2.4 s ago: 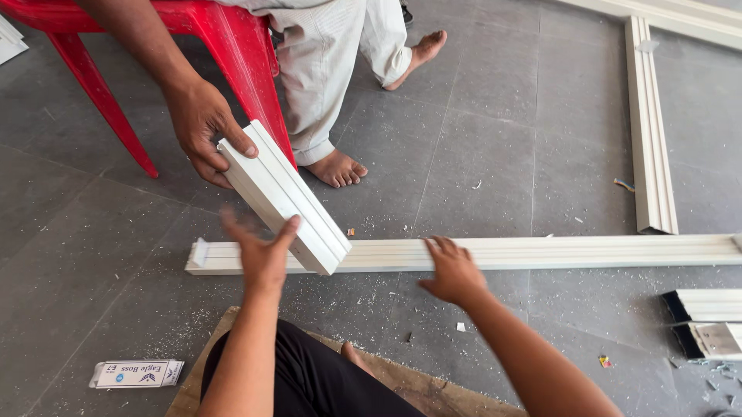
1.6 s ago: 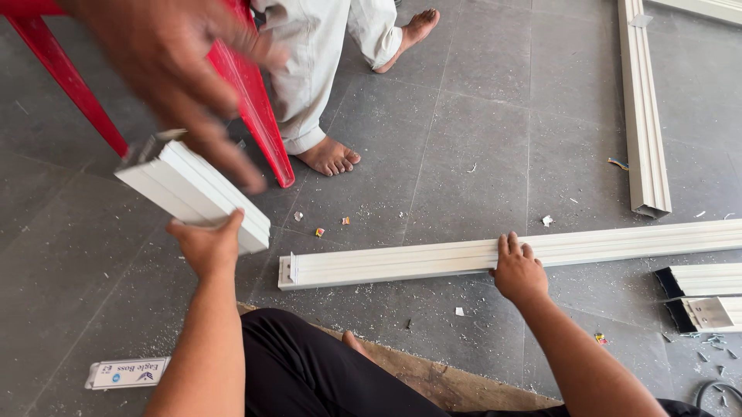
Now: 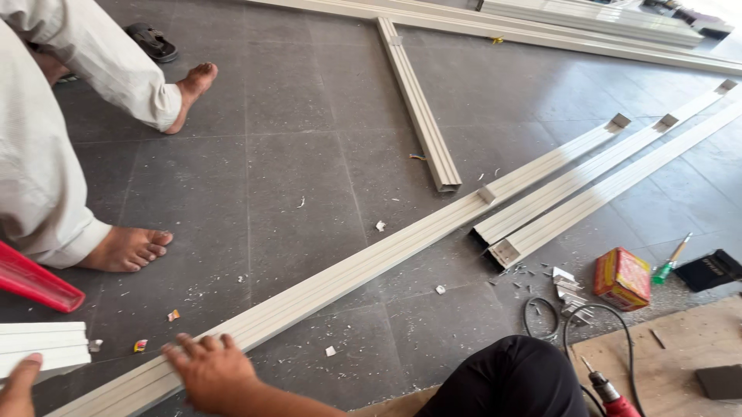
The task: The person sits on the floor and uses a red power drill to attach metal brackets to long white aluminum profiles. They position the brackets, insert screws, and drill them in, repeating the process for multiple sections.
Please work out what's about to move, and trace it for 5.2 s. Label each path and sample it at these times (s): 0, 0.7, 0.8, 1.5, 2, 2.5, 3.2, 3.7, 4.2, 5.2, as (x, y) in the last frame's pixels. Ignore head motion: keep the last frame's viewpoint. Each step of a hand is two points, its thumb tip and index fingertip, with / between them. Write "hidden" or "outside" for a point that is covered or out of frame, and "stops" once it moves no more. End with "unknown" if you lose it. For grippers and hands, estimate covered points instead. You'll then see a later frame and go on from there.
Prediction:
long white aluminum profile with brackets: (371, 262) (316, 275) (312, 284) (310, 286) (301, 288) (222, 309) (337, 145) outside (582, 182) (393, 256)
short white aluminum profile: (42, 339) outside (10, 328) (99, 295) stops
short white aluminum profile: (46, 360) outside outside (46, 317) (56, 300) stops
left hand: (71, 332)/outside (67, 351)/outside (75, 348)/outside (134, 325)/(56, 332) (127, 365)/(91, 379) outside/(14, 406) unknown
right hand: (197, 392)/(181, 342) (298, 308)/(285, 274) (271, 330)/(259, 294) (290, 326)/(277, 284) (286, 318)/(272, 280) (270, 309)/(253, 266) (337, 140)/(320, 114) outside outside (476, 216)/(457, 199)

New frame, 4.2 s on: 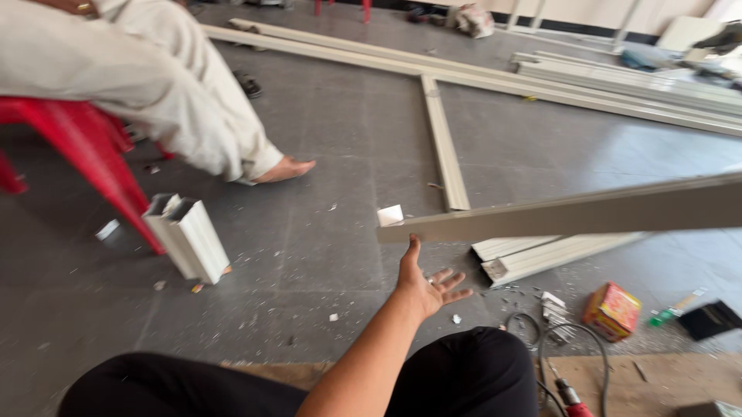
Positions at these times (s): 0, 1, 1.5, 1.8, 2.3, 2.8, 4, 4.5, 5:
long white aluminum profile with brackets: (580, 213) (403, 249) (321, 259) (353, 255) (377, 258) stops
short white aluminum profile: (199, 240) (199, 240) (199, 240) (199, 240) (199, 240) (196, 235) (263, 269) (246, 242) (243, 234)
left hand: (409, 233)/(418, 259) (62, 326)/(78, 330) (80, 339)/(82, 341) (227, 305)/(238, 310) (198, 310)/(193, 317) (221, 312)/(213, 310) (213, 294)/(209, 281) (194, 288)/(191, 281) (170, 276)/(181, 276)
right hand: outside (486, 237)/(472, 222) (423, 227)/(434, 224) (297, 313)/(288, 268) (323, 290)/(318, 265) (195, 268)/(220, 221) (283, 250)/(298, 268) (255, 238)/(281, 234) (248, 234)/(271, 231)

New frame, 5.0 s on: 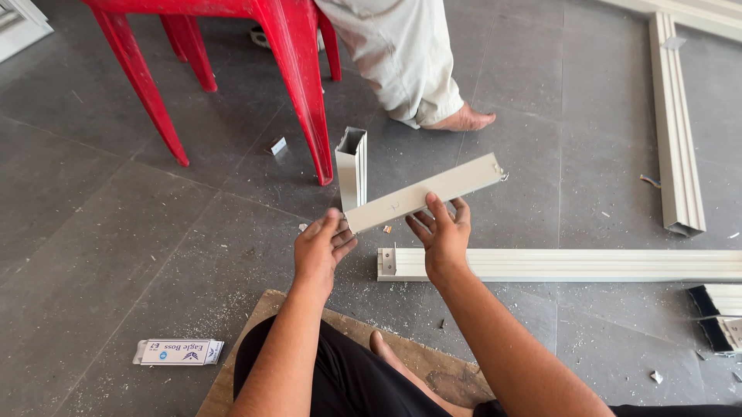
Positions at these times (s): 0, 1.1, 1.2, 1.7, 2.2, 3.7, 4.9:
short white aluminum profile: (424, 193) (421, 191) (424, 192) (389, 221) (365, 224) (440, 222) (433, 228)
left hand: (335, 218)/(342, 218) (345, 225)/(345, 224) (340, 222)/(341, 222) (369, 229)/(350, 203) (378, 231)/(357, 207) (363, 231)/(365, 234) (361, 224)/(362, 231)
right hand: (433, 196)/(446, 194) (429, 192)/(444, 192) (434, 192)/(444, 195) (412, 214)/(406, 242) (375, 227)/(368, 205) (433, 237)/(423, 206) (432, 236)/(418, 207)

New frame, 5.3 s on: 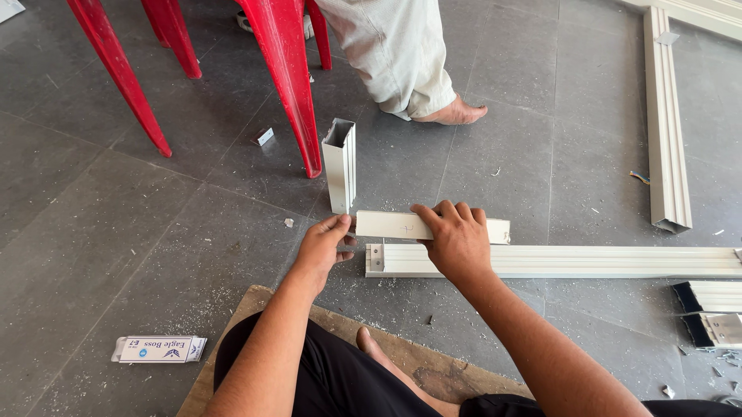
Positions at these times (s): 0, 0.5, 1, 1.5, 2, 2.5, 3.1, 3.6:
short white aluminum profile: (432, 227) (429, 229) (430, 229) (426, 226) (423, 224) (417, 236) (419, 228) (426, 233)
left hand: (347, 217)/(359, 226) (347, 218)/(358, 228) (350, 226)/(362, 226) (369, 227)/(358, 195) (357, 215)/(352, 195) (349, 209)/(350, 211) (334, 210)/(319, 192) (359, 223)/(361, 222)
right hand: (423, 239)/(416, 209) (423, 239)/(414, 213) (422, 240)/(414, 214) (412, 240)/(415, 210) (407, 243)/(416, 213) (403, 257)/(410, 225) (406, 251)/(420, 219) (413, 248)/(419, 220)

